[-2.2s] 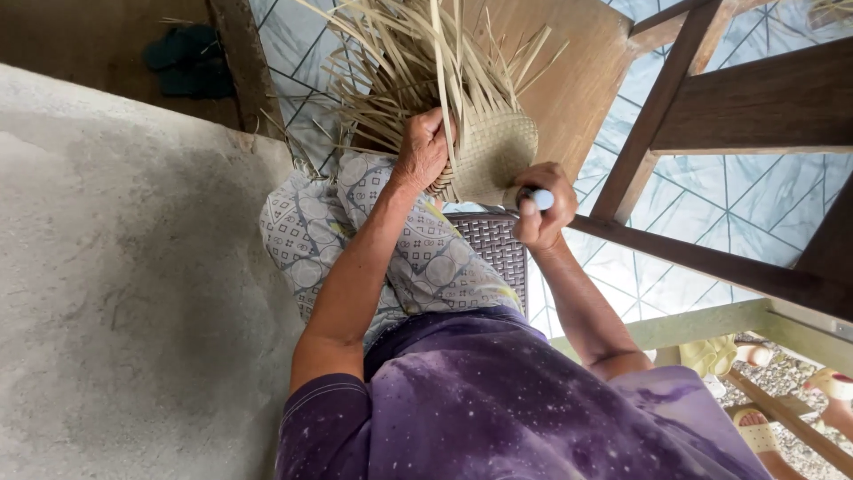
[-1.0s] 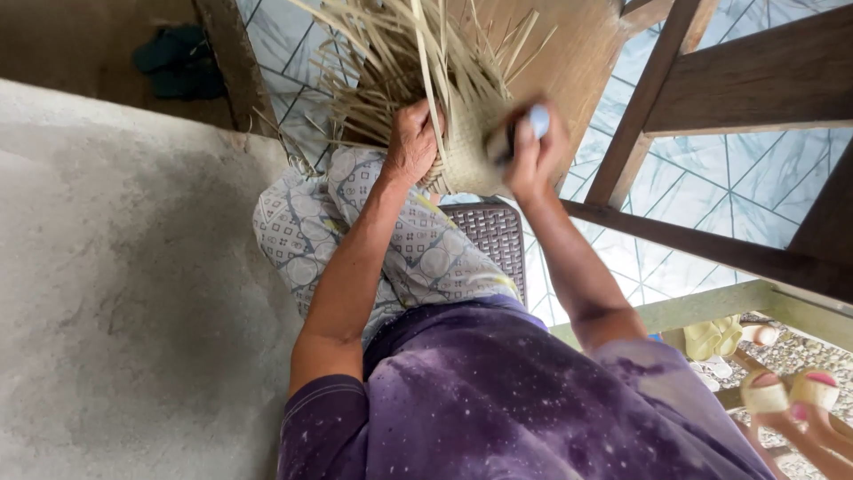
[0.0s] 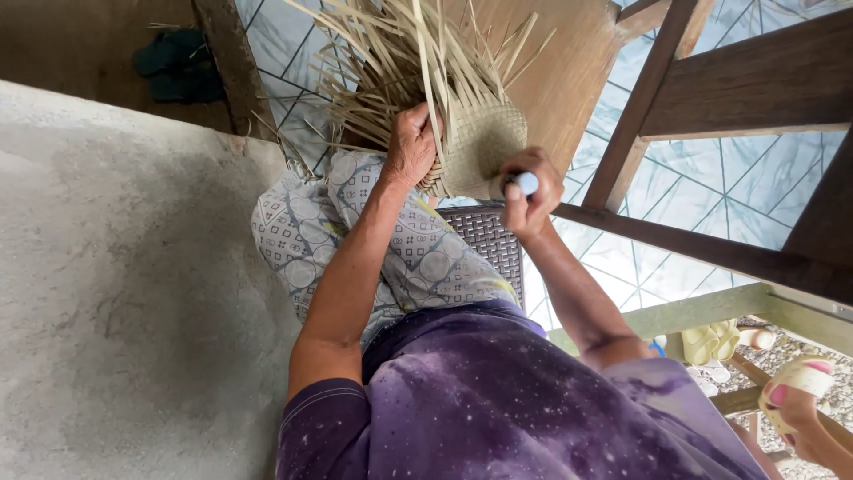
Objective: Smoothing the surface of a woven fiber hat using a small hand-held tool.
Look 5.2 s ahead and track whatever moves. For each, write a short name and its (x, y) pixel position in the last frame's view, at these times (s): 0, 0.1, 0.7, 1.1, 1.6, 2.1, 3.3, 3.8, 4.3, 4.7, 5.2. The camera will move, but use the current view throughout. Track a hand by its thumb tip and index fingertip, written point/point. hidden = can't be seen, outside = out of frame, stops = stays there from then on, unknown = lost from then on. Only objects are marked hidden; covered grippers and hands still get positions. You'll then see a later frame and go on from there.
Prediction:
small dark bottle with pale blue cap: (513, 185) (495, 127) (501, 93) (525, 153) (535, 155) (543, 142) (507, 120) (496, 145) (494, 177) (567, 150) (513, 202)
left hand: (441, 110)/(443, 134) (448, 109)/(454, 123) (443, 113)/(438, 134) (440, 114)/(442, 137) (446, 114)/(445, 132) (444, 115)/(434, 136) (442, 109)/(443, 133) (452, 103)/(453, 131) (441, 109)/(443, 134) (425, 127)/(437, 125) (439, 123)/(430, 123)
right hand: (509, 174)/(498, 166) (500, 111)/(489, 116) (518, 64)/(501, 71) (532, 139)/(517, 146) (548, 142)/(530, 149) (564, 117)/(544, 123) (517, 100)/(506, 111) (498, 138)/(486, 140) (483, 183)/(478, 164) (580, 110)/(571, 121) (524, 170)/(513, 159)

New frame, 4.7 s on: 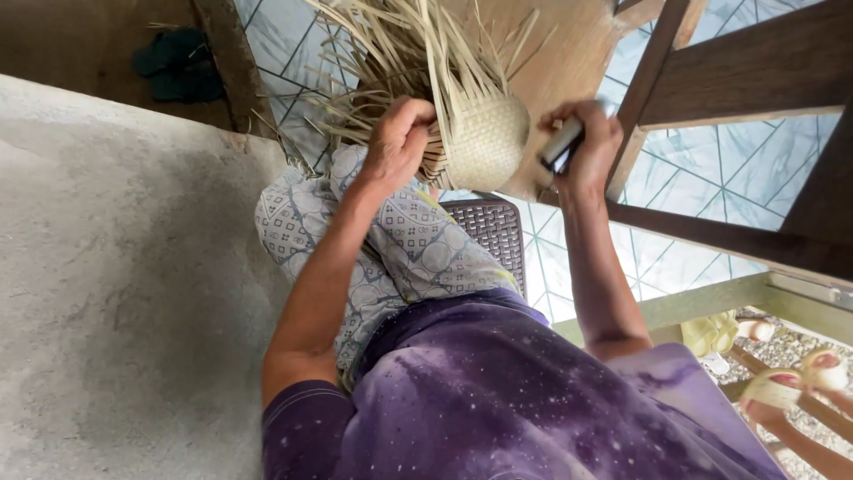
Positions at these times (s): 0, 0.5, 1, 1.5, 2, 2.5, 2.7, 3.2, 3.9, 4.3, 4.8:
small dark bottle with pale blue cap: (564, 143) (511, 196) (524, 178) (525, 180) (497, 106) (490, 137) (491, 122) (489, 128) (501, 197) (510, 160) (502, 123)
left hand: (424, 122)/(436, 120) (437, 119)/(429, 119) (411, 159)/(427, 111) (434, 96)/(436, 114) (440, 97)/(435, 129) stops
right hand: (576, 103)/(567, 115) (522, 164)/(511, 153) (523, 144)/(512, 153) (537, 149)/(524, 149) (520, 87)/(508, 87) (498, 127)/(483, 124) (507, 105)/(484, 99) (502, 121)/(484, 112) (497, 203)/(491, 182) (521, 149)/(503, 140) (518, 107)/(511, 109)

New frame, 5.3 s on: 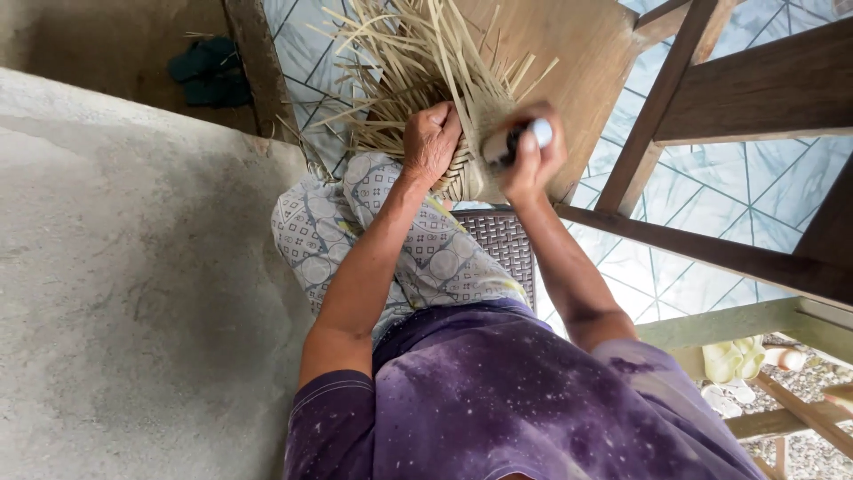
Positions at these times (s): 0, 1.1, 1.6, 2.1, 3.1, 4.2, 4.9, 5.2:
small dark bottle with pale blue cap: (513, 143) (520, 113) (513, 87) (507, 89) (498, 117) (508, 85) (540, 100) (526, 86)
left hand: (456, 110)/(459, 128) (458, 104)/(452, 135) (461, 105)/(453, 135) (456, 109)/(459, 132) (458, 108)/(442, 132) (456, 107)/(461, 126) (459, 103)/(443, 136) (459, 102)/(449, 135)
right hand: (533, 140)/(511, 120) (547, 90)/(533, 95) (541, 53)/(517, 65) (530, 52)/(506, 63) (519, 101)/(497, 102) (528, 39)/(511, 60) (570, 61)/(551, 81) (555, 43)/(539, 64)

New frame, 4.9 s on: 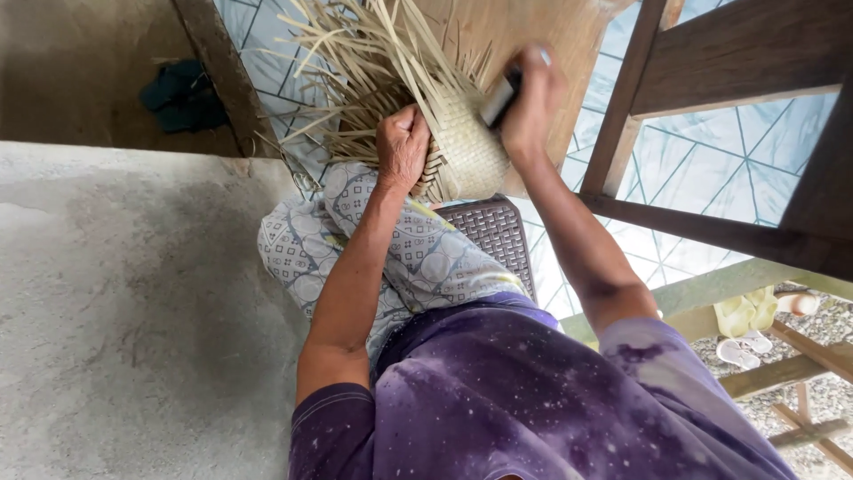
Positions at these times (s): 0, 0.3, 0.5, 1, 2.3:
small dark bottle with pale blue cap: (507, 93) (490, 82) (482, 77) (471, 89) (408, 267)
left hand: (428, 104)/(416, 140) (427, 103)/(423, 137) (424, 105)/(421, 138) (423, 111)/(432, 128) (423, 112)/(427, 130)
right hand: (532, 50)/(516, 72) (512, 34)/(501, 57) (502, 30)/(491, 53) (483, 49)/(466, 69) (390, 256)/(391, 256)

